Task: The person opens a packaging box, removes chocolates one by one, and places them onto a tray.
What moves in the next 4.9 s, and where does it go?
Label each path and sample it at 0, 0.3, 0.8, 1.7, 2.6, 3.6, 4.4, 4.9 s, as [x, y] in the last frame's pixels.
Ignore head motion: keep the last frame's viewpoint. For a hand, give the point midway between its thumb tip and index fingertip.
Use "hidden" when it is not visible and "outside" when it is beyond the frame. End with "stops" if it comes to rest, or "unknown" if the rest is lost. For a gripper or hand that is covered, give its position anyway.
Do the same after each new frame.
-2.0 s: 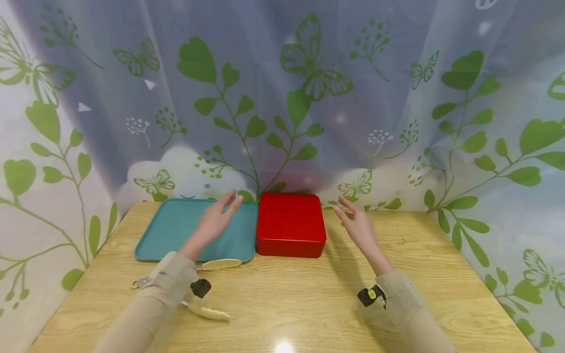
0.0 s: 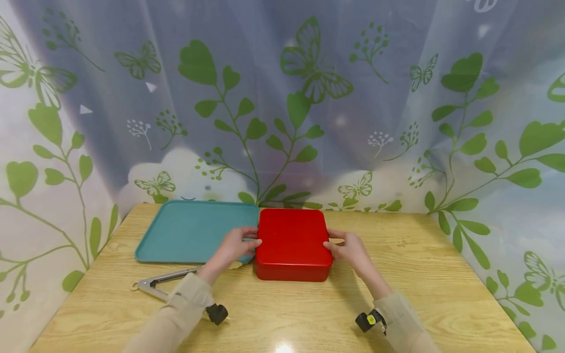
red square chocolate box: [293, 274] [292, 282] [293, 290] [289, 287] stops
red square lid: [294, 237] [293, 244] [293, 251] [293, 251] [293, 252] [292, 249] [293, 243] [293, 240]
left hand: [262, 233] [261, 240] [259, 245] [256, 243] [258, 244] [259, 243] [256, 233] [258, 231]

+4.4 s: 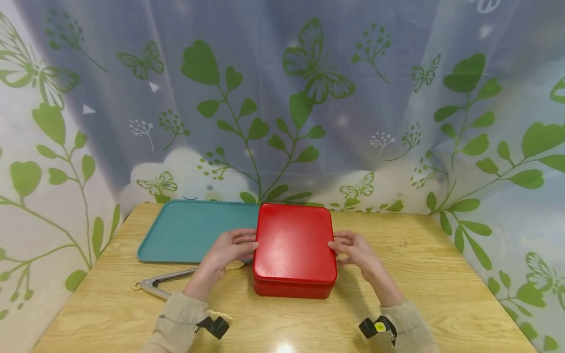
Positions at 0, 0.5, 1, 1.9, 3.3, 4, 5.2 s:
red square lid: [295, 243] [295, 240] [293, 236] [294, 229] [292, 242] [300, 240] [387, 251]
left hand: [258, 233] [260, 231] [258, 224] [255, 219] [257, 230] [263, 235] [349, 248]
right hand: [328, 236] [330, 226] [328, 224] [329, 224] [327, 232] [333, 230] [413, 243]

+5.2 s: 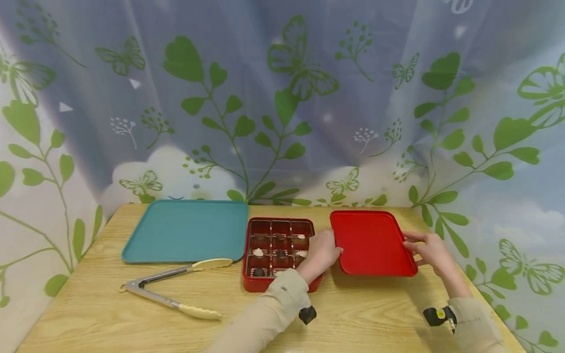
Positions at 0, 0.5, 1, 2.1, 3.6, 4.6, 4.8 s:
red square lid: [372, 243] [370, 256] stops
metal tongs with cream tips: [174, 287] [174, 287] [174, 287] [174, 287] [170, 289] [190, 236] [198, 220]
left hand: [336, 242] [337, 258] unknown
right hand: [396, 235] [394, 247] [392, 248] [317, 235] [305, 247] unknown

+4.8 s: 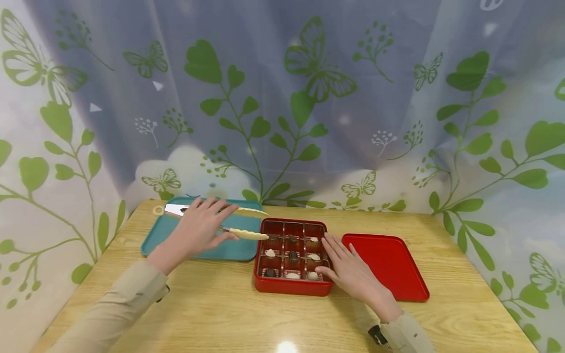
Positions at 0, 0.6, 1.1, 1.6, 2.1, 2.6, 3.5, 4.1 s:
metal tongs with cream tips: [212, 219] [245, 201] [259, 200] [258, 205] [235, 201] [184, 200] [152, 200] [168, 206]
rectangular brown chocolate: [273, 241] [273, 241] [273, 238] [276, 235] [275, 220] [234, 210] [193, 208] [192, 211]
left hand: [242, 221] [263, 214] [267, 216] [268, 220] [258, 210] [216, 205] [182, 206] [201, 206]

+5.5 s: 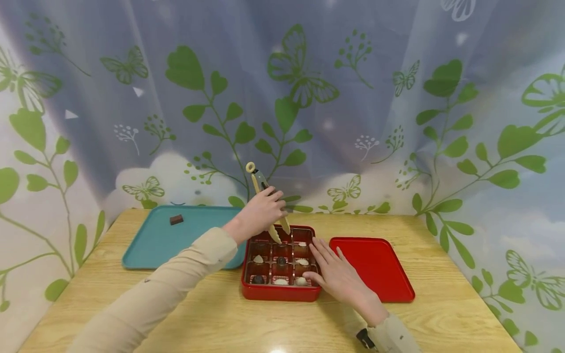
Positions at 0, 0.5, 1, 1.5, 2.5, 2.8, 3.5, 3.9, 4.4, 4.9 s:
metal tongs with cream tips: [268, 203] [279, 207] [274, 207] [278, 208] [201, 211] [160, 209] [153, 208] [154, 211] [175, 223] [223, 218]
rounded dark chocolate: [282, 246] [282, 246] [282, 246] [284, 242] [254, 218] [215, 212] [199, 217] stops
left hand: [279, 216] [283, 218] [282, 218] [283, 219] [230, 211] [195, 209] [187, 210] [189, 211] [210, 219] [253, 218]

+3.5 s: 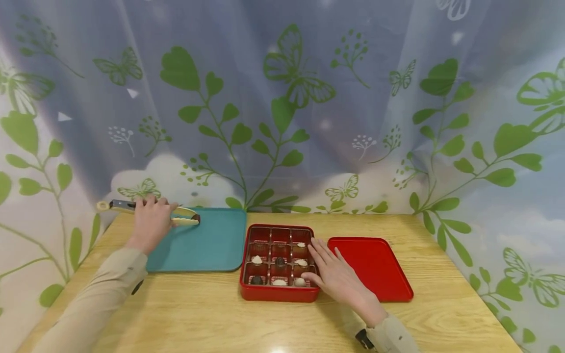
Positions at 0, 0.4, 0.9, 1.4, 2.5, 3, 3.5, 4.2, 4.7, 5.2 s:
metal tongs with cream tips: [149, 211] [150, 213] [172, 226] [220, 220] [280, 207] [292, 208] [287, 208] [296, 209] [283, 206] [254, 212]
white chocolate: [301, 245] [301, 245] [301, 245] [301, 245] [301, 245] [301, 245] [301, 245] [302, 244] [303, 240] [300, 229]
left hand: [184, 212] [186, 213] [207, 221] [250, 219] [291, 215] [299, 217] [295, 217] [302, 219] [294, 216] [276, 213]

